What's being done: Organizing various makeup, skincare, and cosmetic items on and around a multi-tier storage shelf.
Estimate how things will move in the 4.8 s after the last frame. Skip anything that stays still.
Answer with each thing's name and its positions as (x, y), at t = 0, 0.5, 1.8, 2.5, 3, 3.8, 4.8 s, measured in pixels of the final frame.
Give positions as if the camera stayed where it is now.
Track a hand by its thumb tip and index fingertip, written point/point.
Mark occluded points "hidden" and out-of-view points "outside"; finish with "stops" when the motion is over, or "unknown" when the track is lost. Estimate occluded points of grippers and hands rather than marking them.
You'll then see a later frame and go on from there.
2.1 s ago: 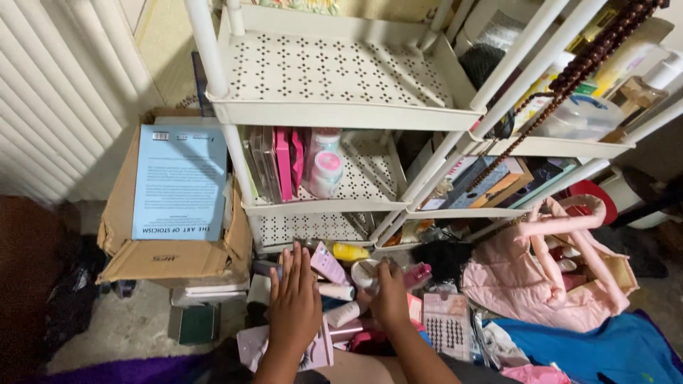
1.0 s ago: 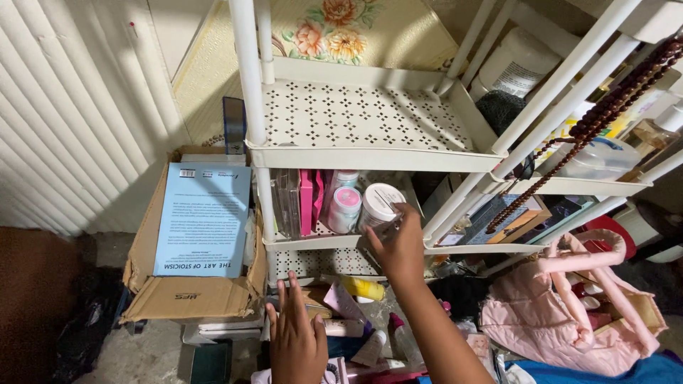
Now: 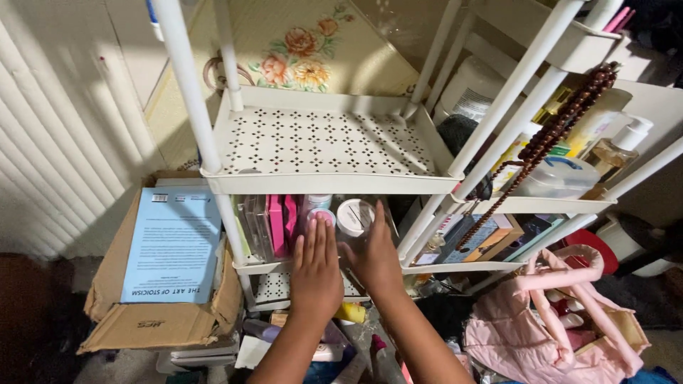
clear jar with white lid: (355, 219) (413, 328) outside outside stops
crumpled white wipe: outside outside outside outside (513, 383) (515, 371) (511, 378)
left hand: (330, 263)/(327, 223) (396, 360)/(377, 296) outside/(525, 369) outside/(511, 367) outside/(512, 366) outside/(511, 368) outside/(505, 367)
right hand: (342, 244)/(381, 200) (387, 345)/(456, 303) outside outside outside outside outside

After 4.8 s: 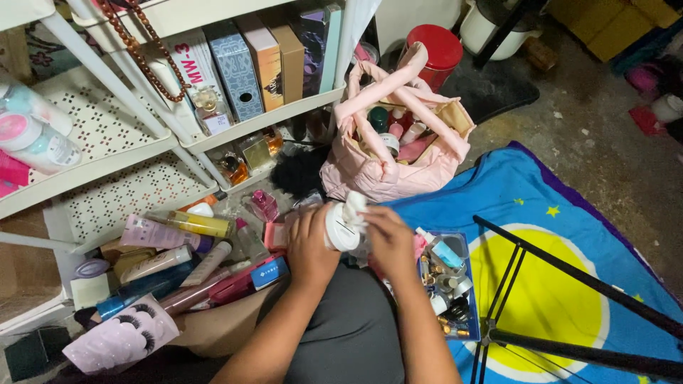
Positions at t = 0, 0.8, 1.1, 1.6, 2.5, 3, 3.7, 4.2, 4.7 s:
clear jar with white lid: (340, 227) (340, 227) (329, 227) (214, 231) (37, 115) (60, 87) (3, 79) stops
crumpled white wipe: (354, 209) (364, 207) (365, 214) (366, 224) stops
left hand: (340, 234)/(327, 203) (336, 232)/(328, 204) (346, 238)/(324, 205) (250, 258)/(170, 191) (86, 223)/(14, 181) (78, 217)/(25, 176) (118, 277)/(70, 240) (149, 320)/(120, 294) (140, 310)/(127, 290)
right hand: (369, 228)/(361, 214) (377, 221)/(370, 207) (374, 231)/(371, 212) (209, 272)/(229, 205) (72, 148)/(81, 103) (85, 105)/(88, 63) (192, 262)/(192, 207) (233, 266)/(224, 227) (212, 295)/(203, 262)

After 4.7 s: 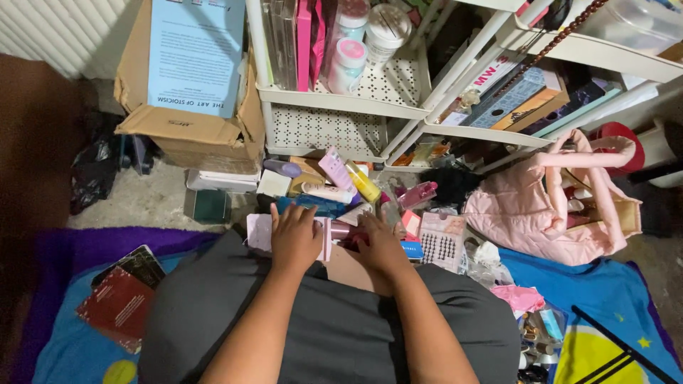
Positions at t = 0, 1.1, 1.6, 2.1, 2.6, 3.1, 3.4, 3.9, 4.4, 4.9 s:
yellow spray bottle: (363, 183) (363, 183) (363, 190) (321, 194) (308, 188) (319, 193) (328, 204) (331, 206) (333, 214) (389, 91)
pale pink tube with white cap: (355, 214) (355, 214) (355, 214) (355, 214) (351, 220) (371, 197) (359, 210) (353, 213) (360, 208) (421, 117)
left hand: (316, 225)/(313, 206) (332, 213)/(313, 179) (327, 214)/(309, 181) (338, 207)/(329, 194) (324, 197)/(305, 181) (331, 207)/(314, 186) (319, 206)/(314, 191) (341, 213)/(334, 200) (348, 236)/(326, 189) (354, 166)/(328, 125)
right hand: (357, 245)/(361, 215) (343, 230)/(347, 213) (366, 204)/(372, 186) (325, 232)/(326, 203) (348, 232)/(360, 197) (384, 197)/(385, 184) (373, 192)/(377, 181) (361, 189)/(361, 180) (338, 214)/(338, 196) (394, 108)/(396, 93)

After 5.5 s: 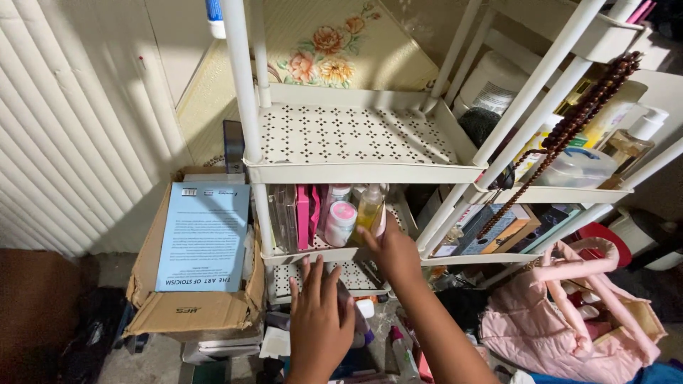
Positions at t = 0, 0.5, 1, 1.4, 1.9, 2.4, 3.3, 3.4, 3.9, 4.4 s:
yellow spray bottle: (368, 213) (360, 201) (367, 203) stops
pale pink tube with white cap: (379, 222) (364, 217) (365, 216) (367, 221) stops
cream beige cosmetic tube: (346, 339) (346, 339) (346, 339) (346, 339) (346, 339) (341, 334) (379, 220) (387, 220) stops
left hand: (349, 299)/(334, 267) (335, 302)/(322, 266) (330, 300)/(318, 265) (327, 304)/(313, 271) (327, 308)/(312, 275) (331, 305)/(320, 269) (333, 304)/(323, 266) (333, 303)/(323, 265) (338, 310)/(322, 271) (340, 335)/(332, 293)
right hand: (362, 227)/(378, 217) (357, 247)/(374, 203) (361, 237)/(381, 208) (361, 241)/(382, 211) (373, 279)/(384, 251) (344, 361)/(329, 318) (369, 247)/(398, 214) (369, 247)/(401, 215) (368, 292)/(398, 255) (369, 353)/(386, 312)

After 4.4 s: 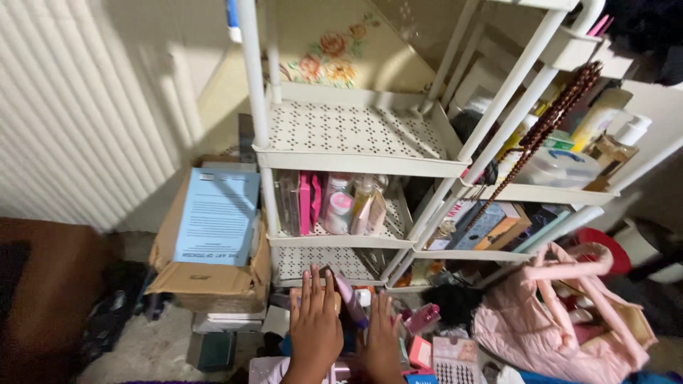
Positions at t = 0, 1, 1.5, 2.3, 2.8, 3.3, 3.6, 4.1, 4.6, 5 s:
white lotion bottle with pink label: hidden hidden outside outside outside outside outside outside outside (425, 334)
left hand: (332, 311)/(326, 273) outside/(231, 362) outside outside outside outside outside outside outside outside/(384, 323)
right hand: (361, 334)/(378, 297) (347, 344)/(358, 301) outside outside outside outside outside outside outside (409, 359)/(427, 304)

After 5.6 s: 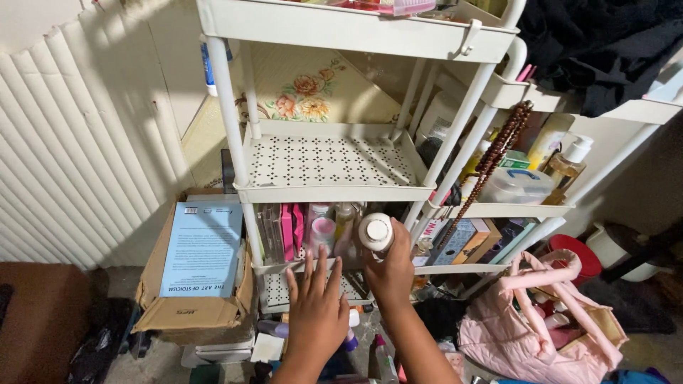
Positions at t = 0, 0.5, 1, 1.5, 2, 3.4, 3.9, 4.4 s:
white lotion bottle with pink label: (376, 235) (371, 226) (367, 223) stops
left hand: (345, 298)/(336, 259) (343, 300)/(335, 260) (340, 302)/(335, 264) (335, 293)/(327, 255) (346, 292)/(323, 243) unknown
right hand: (368, 248)/(394, 220) (366, 242)/(393, 217) (343, 274)/(356, 242) (339, 260)/(359, 232) (345, 257)/(365, 221) unknown

